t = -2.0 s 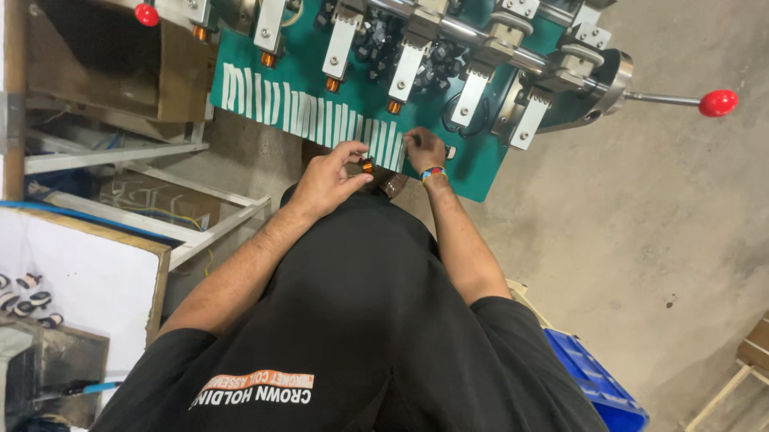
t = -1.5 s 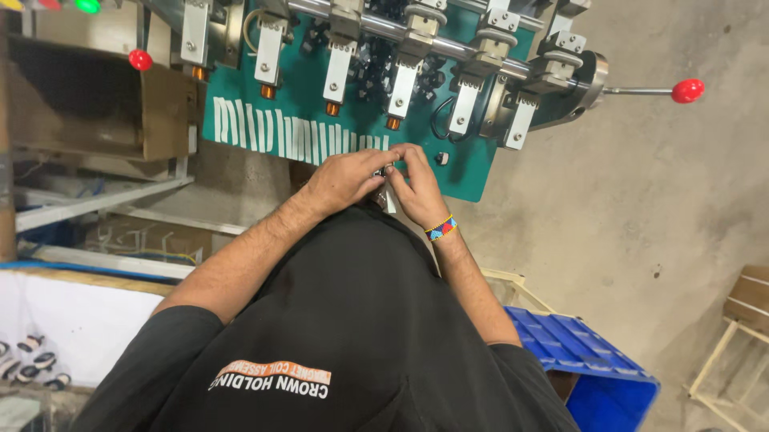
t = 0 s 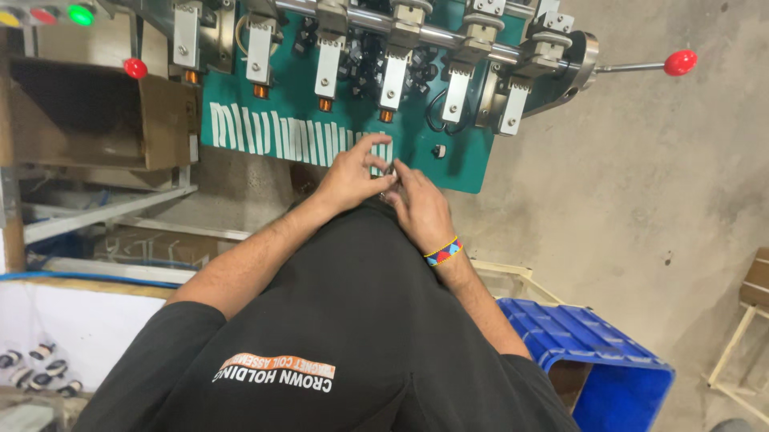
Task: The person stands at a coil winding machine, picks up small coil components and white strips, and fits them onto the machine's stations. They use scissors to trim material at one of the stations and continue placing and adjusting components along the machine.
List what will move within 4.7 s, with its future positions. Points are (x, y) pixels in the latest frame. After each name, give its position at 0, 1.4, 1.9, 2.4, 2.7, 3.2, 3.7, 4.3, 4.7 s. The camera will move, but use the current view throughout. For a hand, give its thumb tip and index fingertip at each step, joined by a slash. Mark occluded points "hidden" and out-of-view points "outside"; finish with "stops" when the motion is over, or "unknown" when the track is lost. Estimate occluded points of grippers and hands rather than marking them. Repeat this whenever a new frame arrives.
small copper coil on black bobbin: (390, 172) (443, 159) stops
small copper coil on black bobbin: (387, 115) (359, 172) (373, 167) (399, 154) (358, 150) (354, 156) (351, 152) (367, 170) (395, 169)
white tape strip: (389, 150) (389, 150) (389, 150) (389, 150) (389, 150) (360, 182) (360, 170) (365, 170) (400, 168)
left hand: (391, 184)/(391, 148) (341, 178)/(357, 157) (363, 175)/(376, 138) (391, 163)/(390, 143) (360, 163)/(351, 141) (355, 172)/(355, 135) (351, 166)/(357, 143) (359, 176)/(372, 151) (393, 183)/(406, 133)
right hand: (397, 189)/(398, 172) (377, 154)/(368, 185) (386, 171)/(386, 171) (377, 184)/(370, 197) (388, 167)/(392, 150) (373, 176)/(371, 166) (363, 191)/(361, 190) (384, 159)/(385, 147) (404, 160)/(405, 155)

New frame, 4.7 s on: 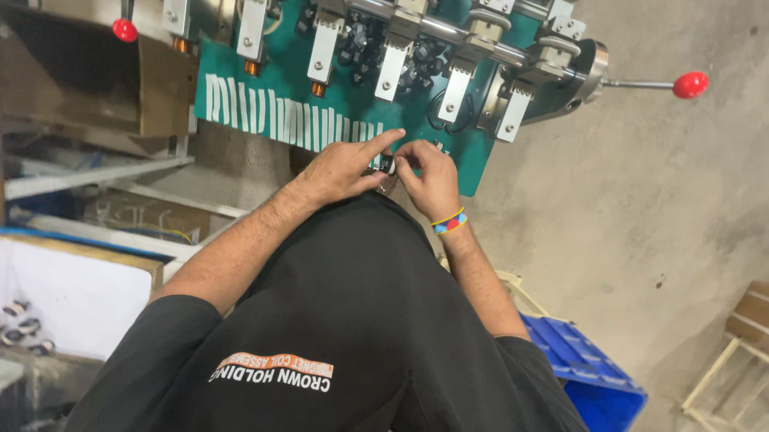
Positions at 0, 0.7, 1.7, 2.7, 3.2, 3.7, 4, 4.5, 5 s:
small copper coil on black bobbin: (387, 164) (419, 154) (413, 150) stops
small copper coil on black bobbin: (318, 89) hidden (326, 145) (355, 135) (334, 149) (330, 143) (332, 150) (359, 154) (383, 168)
white tape strip: (377, 141) (377, 141) (377, 141) (377, 141) (376, 146) (323, 166) (336, 175) (357, 157) (388, 168)
left hand: (383, 179)/(401, 128) (333, 66)/(328, 53) (320, 152)/(333, 129) (356, 149)/(347, 130) (340, 164)/(326, 132) (328, 164)/(339, 127) (331, 161)/(343, 137) (350, 152)/(366, 149) (379, 179)/(392, 126)
right hand: (397, 156)/(399, 151) (412, 157)/(417, 146) (351, 136)/(334, 168) (367, 176)/(369, 162) (379, 123)/(382, 120) (334, 161)/(340, 147) (345, 165)/(355, 153) (376, 157)/(378, 151) (395, 160)/(397, 150)

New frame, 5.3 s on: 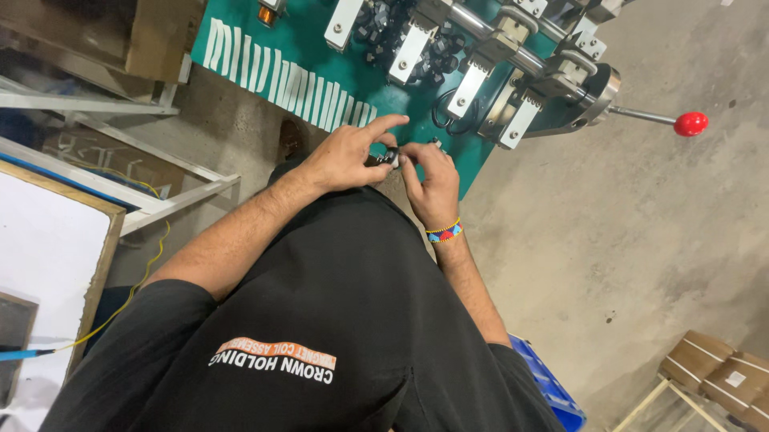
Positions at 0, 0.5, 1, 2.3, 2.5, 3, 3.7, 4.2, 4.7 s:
small copper coil on black bobbin: (390, 157) (412, 164) (420, 149) stops
small copper coil on black bobbin: (266, 16) (266, 16) (266, 16) (366, 126) (382, 112) (334, 116) (335, 110) (334, 114) (348, 119)
white tape strip: (371, 116) (371, 116) (371, 116) (371, 116) (371, 116) (371, 116) (342, 132) (336, 120) (361, 117)
left hand: (384, 169)/(402, 114) (357, 98)/(343, 68) (322, 77)/(329, 75) (355, 136)/(370, 116) (376, 124)/(378, 101) (336, 132)/(323, 100) (330, 126)/(344, 93) (325, 115)/(344, 112) (340, 134)/(368, 87)
right hand: (400, 158)/(401, 150) (405, 167)/(414, 159) (335, 126)/(344, 114) (389, 124)/(381, 132) (369, 149)/(357, 165) (374, 121)/(381, 107) (344, 121)/(352, 101) (349, 132)/(352, 129) (377, 122)/(384, 109)

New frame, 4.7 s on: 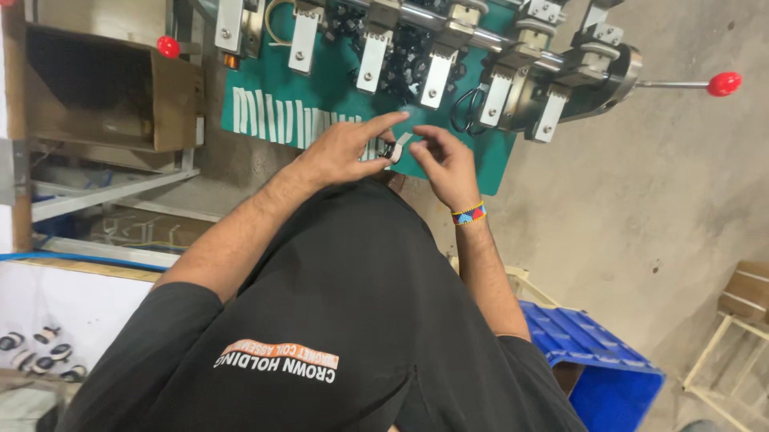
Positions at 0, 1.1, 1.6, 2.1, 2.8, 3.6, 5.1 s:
small copper coil on black bobbin: (392, 151) (430, 150) hidden hidden hidden hidden hidden
small copper coil on black bobbin: (231, 61) (231, 61) (231, 61) (252, 116) (380, 136) (367, 138) (390, 156)
white tape strip: (387, 143) (387, 143) (387, 143) (387, 143) (387, 143) (387, 143) (384, 160)
left hand: (384, 165)/(403, 117) (251, 30)/(228, 17) (285, 120)/(291, 111) (243, 133)/(241, 113) (374, 148)/(378, 126) (366, 150)/(357, 134) (376, 158)/(390, 153)
right hand: (413, 145)/(416, 131) (419, 152)/(425, 140) (290, 114)/(292, 95) (285, 107)/(280, 136) (395, 166)/(395, 167) (389, 161)/(387, 150) (403, 165)/(403, 160)

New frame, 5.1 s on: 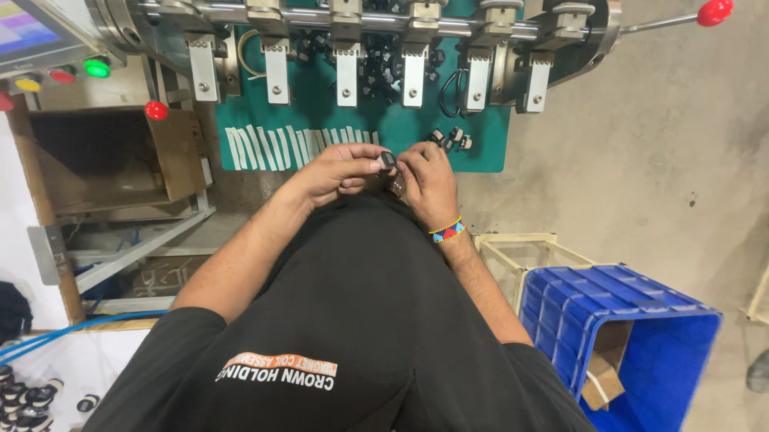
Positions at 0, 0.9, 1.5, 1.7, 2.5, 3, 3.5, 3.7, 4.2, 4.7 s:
small copper coil on black bobbin: (386, 161) (432, 170) (442, 148) (439, 151) (439, 151) (439, 151) hidden hidden hidden hidden
white tape strip: (382, 163) (426, 173) hidden hidden hidden hidden hidden hidden hidden hidden
handful of black bobbins: hidden hidden hidden hidden hidden (342, 118) (362, 142) (370, 150) (431, 164) (436, 167)
empty black bobbin: hidden hidden hidden hidden hidden hidden (397, 125) (422, 134) (475, 149) (517, 117)
left hand: (374, 164)/(387, 156) (423, 183)/(411, 139) (378, 122)/(352, 72) (378, 105)/(359, 47) (360, 102)/(354, 74) (350, 87)/(355, 86) (369, 111)/(388, 128) (378, 117)/(397, 137) (449, 142)/(453, 156) (441, 151)/(443, 147)
right hand: (401, 165)/(400, 160) (438, 177)/(433, 162) (432, 164)/(442, 162) (434, 195)/(437, 193) (432, 216)/(433, 217) (419, 198)/(423, 198) (395, 139)/(399, 132) (418, 145)/(419, 134) (459, 156)/(461, 147) (499, 125)/(494, 123)

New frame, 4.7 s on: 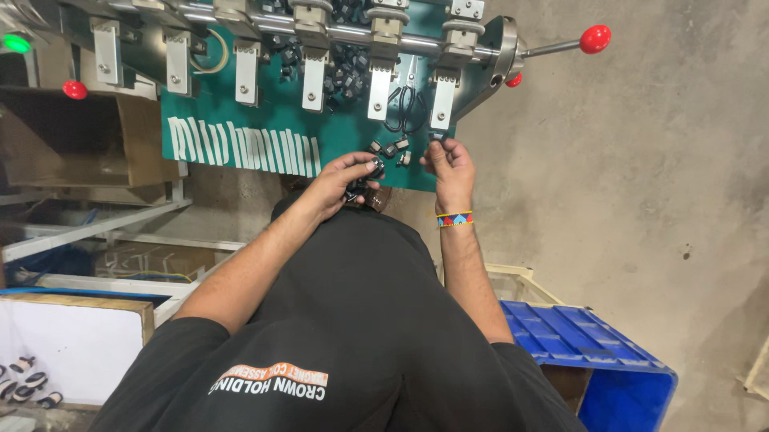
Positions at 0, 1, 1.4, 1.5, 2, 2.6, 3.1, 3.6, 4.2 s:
handful of black bobbins: (364, 180) (362, 168) (326, 160) (322, 156) (317, 157) (291, 149) (275, 149) (250, 170) (234, 172)
empty black bobbin: hidden (378, 149) (381, 125) stops
empty black bobbin: hidden hidden hidden hidden (313, 152) (316, 119) stops
left hand: (369, 164)/(374, 161) (372, 143)/(370, 147) (339, 160)/(337, 144) (338, 155)/(335, 144) (325, 140)/(329, 143) (302, 157)/(292, 135) (279, 157)/(284, 132) (264, 157)/(273, 143) (243, 143)/(260, 130)
right hand: (434, 145)/(433, 143) (383, 158)/(383, 146) (389, 130)/(384, 132) (391, 129)/(385, 131) (338, 162)/(345, 158) (345, 132)/(347, 131) (345, 137)/(343, 137) (302, 139)/(302, 136) (273, 147)/(273, 138)

